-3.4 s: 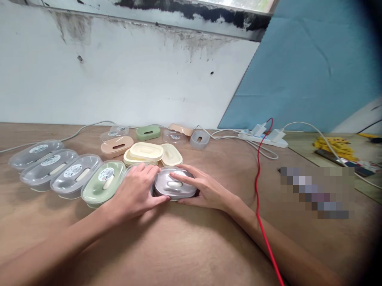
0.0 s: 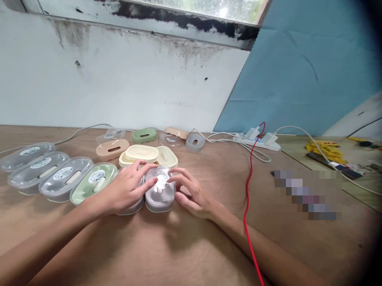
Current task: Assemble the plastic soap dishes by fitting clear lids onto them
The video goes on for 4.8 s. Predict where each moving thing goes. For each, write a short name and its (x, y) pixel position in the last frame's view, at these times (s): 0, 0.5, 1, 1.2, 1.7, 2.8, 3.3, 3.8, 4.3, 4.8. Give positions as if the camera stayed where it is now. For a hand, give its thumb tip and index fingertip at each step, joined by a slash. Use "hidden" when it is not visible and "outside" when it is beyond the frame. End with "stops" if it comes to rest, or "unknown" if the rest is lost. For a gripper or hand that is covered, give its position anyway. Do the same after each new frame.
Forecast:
gray soap dish with clear lid: (159, 189) (148, 198) stops
cream soap dish base: (141, 152) (147, 154) (148, 146) (172, 150) (201, 167) (188, 192) stops
pink slotted soap dish insert: (113, 149) (113, 149) (113, 149) (113, 149) (113, 149) hidden (173, 153) (187, 172) (186, 187) (186, 189)
left hand: (156, 178)/(159, 169) (149, 161)/(147, 160) (149, 156)/(145, 155) (170, 163)/(166, 163) (178, 196)/(173, 174) unknown
right hand: (174, 195)/(167, 184) (169, 163)/(176, 169) (174, 148)/(177, 157) (173, 147)/(170, 143) (199, 154)/(198, 154) (191, 182)/(193, 177) (183, 144)/(178, 142) (197, 187)/(184, 165) (196, 204)/(178, 173) (182, 172)/(182, 158)

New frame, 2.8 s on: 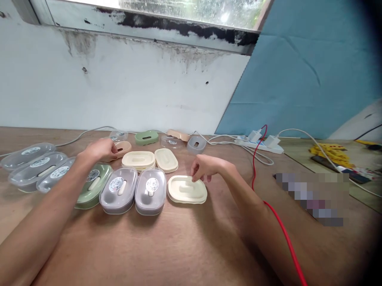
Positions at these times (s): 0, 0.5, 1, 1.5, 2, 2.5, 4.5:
pink slotted soap dish insert: hidden (174, 154) (188, 174) (186, 188) stops
clear lid with sticker: (171, 141) (171, 141) (171, 141) (171, 141) (171, 141) (171, 141) (186, 149)
right hand: (192, 184)/(194, 178) (184, 146)/(180, 144) (198, 189)/(185, 167) (197, 206)/(179, 174) (183, 174)/(183, 159) unknown

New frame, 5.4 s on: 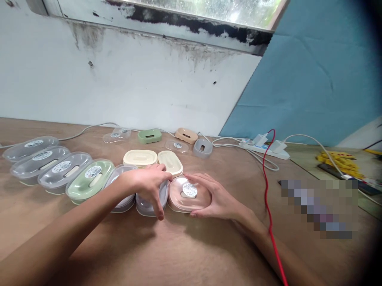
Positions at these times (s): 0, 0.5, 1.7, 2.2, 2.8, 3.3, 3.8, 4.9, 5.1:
gray soap dish with clear lid: (151, 199) (151, 199) (151, 199) (151, 199) (151, 199) (151, 199) (151, 199) (121, 218) (111, 219)
gray soap dish with clear lid: (120, 189) (120, 189) (120, 189) (120, 189) (120, 189) (120, 189) (120, 189) (66, 213) (44, 221)
gray soap dish with clear lid: (65, 172) (65, 172) (65, 172) (65, 172) (71, 167) (74, 165) (98, 160) (100, 157) (100, 157)
gray soap dish with clear lid: (40, 164) (40, 164) (40, 164) (40, 164) (58, 153) (67, 148) (94, 143) (89, 138) (89, 138)
gray soap dish with clear lid: (31, 148) (31, 148) (31, 148) (31, 148) (31, 148) (74, 133) (89, 128) (83, 128) (83, 128)
pink slotted soap dish insert: (189, 196) (189, 201) (190, 201) (191, 199) (193, 197) (194, 197) (191, 196) (176, 202) (173, 203)
clear lid with sticker: (189, 192) (189, 197) (190, 197) (190, 195) (191, 192) (191, 192) (189, 190) (174, 196) (171, 196)
left hand: (160, 218)/(173, 182) (161, 217)/(172, 188) (161, 219)/(173, 186) (154, 198)/(161, 153) unknown
right hand: (190, 218)/(183, 176) (190, 225)/(182, 180) (196, 224)/(185, 180) (193, 219)/(187, 176) (193, 218)/(185, 177) (194, 218)/(186, 178) (192, 216)/(186, 176) (177, 222)/(173, 187) (177, 221)/(171, 188)

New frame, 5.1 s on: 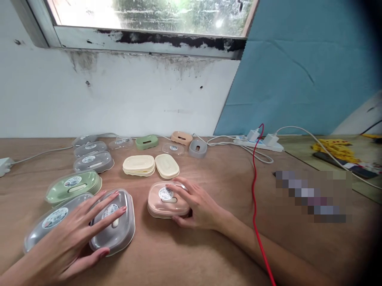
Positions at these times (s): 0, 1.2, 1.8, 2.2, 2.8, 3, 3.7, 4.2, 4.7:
gray soap dish with clear lid: (113, 221) (106, 180) stops
gray soap dish with clear lid: (55, 222) (30, 205) stops
pink slotted soap dish insert: (168, 200) (156, 189) (153, 191) (154, 192) (156, 193) (157, 196) (156, 197) (156, 196) (131, 142)
clear lid with sticker: (167, 195) (155, 185) (153, 187) (154, 189) (156, 191) (157, 193) (157, 193) (156, 192) (132, 138)
cream soap dish base: (167, 166) (167, 166) (167, 166) (166, 164) (172, 165) (172, 167) stops
left hand: (104, 240)/(122, 212) (91, 196)/(94, 178) (132, 202)/(140, 185) (148, 205)/(151, 180) (148, 206)/(153, 185) (148, 210)/(154, 188) (149, 213)/(151, 183) (147, 213)/(150, 182) (129, 151)/(128, 135)
right hand: (176, 218)/(167, 187) (159, 204)/(159, 183) (162, 206)/(155, 183) (174, 184)/(166, 170) (178, 182)/(176, 172) (179, 181)/(179, 176) (184, 174)/(181, 170) (166, 215)/(159, 182) (169, 196)/(169, 169)

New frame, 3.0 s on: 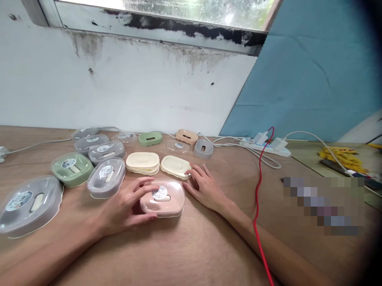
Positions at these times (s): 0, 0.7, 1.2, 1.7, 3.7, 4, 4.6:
pink slotted soap dish insert: (163, 199) (162, 199) (162, 198) (136, 137) (146, 154) stops
clear lid with sticker: (162, 194) (161, 195) (161, 193) (136, 133) (145, 150) stops
left hand: (153, 213)/(160, 189) (154, 215)/(156, 184) (151, 216)/(156, 183) (134, 147)/(132, 130) (130, 135)/(129, 131) (129, 137)/(128, 132) (127, 149)/(129, 130)
right hand: (185, 182)/(185, 176) (191, 176)/(187, 171) (172, 218)/(166, 183) (176, 198)/(176, 170) (174, 198)/(173, 174) (174, 196)/(173, 175) (185, 179)/(187, 163)

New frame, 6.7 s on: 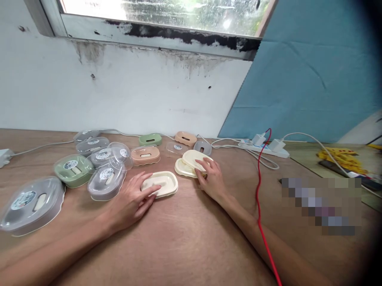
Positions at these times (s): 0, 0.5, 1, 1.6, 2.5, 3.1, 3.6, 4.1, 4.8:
clear lid with sticker: (121, 155) (121, 155) (121, 155) (121, 155) (121, 155) (121, 155) (121, 155) (118, 152) (167, 185)
cream soap dish base: (160, 184) (161, 186) (161, 186) (161, 187) (166, 201) (165, 204) hidden hidden (165, 207)
pink slotted soap dish insert: (186, 138) (186, 138) (183, 137) (178, 134) (167, 186) (165, 190) (160, 190) (162, 191) (165, 192)
left hand: (151, 196)/(161, 187) (151, 196)/(160, 194) (152, 196)/(159, 195) (155, 199)/(157, 179) (157, 204)/(156, 172) (159, 209)/(154, 177) (159, 204)/(157, 178) unknown
right hand: (197, 169)/(195, 162) (193, 168)/(192, 160) (183, 143)/(186, 138) (182, 144)/(184, 145) (176, 203)/(174, 184) (172, 207)/(169, 184) (151, 184)/(150, 178) (105, 156)/(121, 149) (174, 202)/(173, 172)

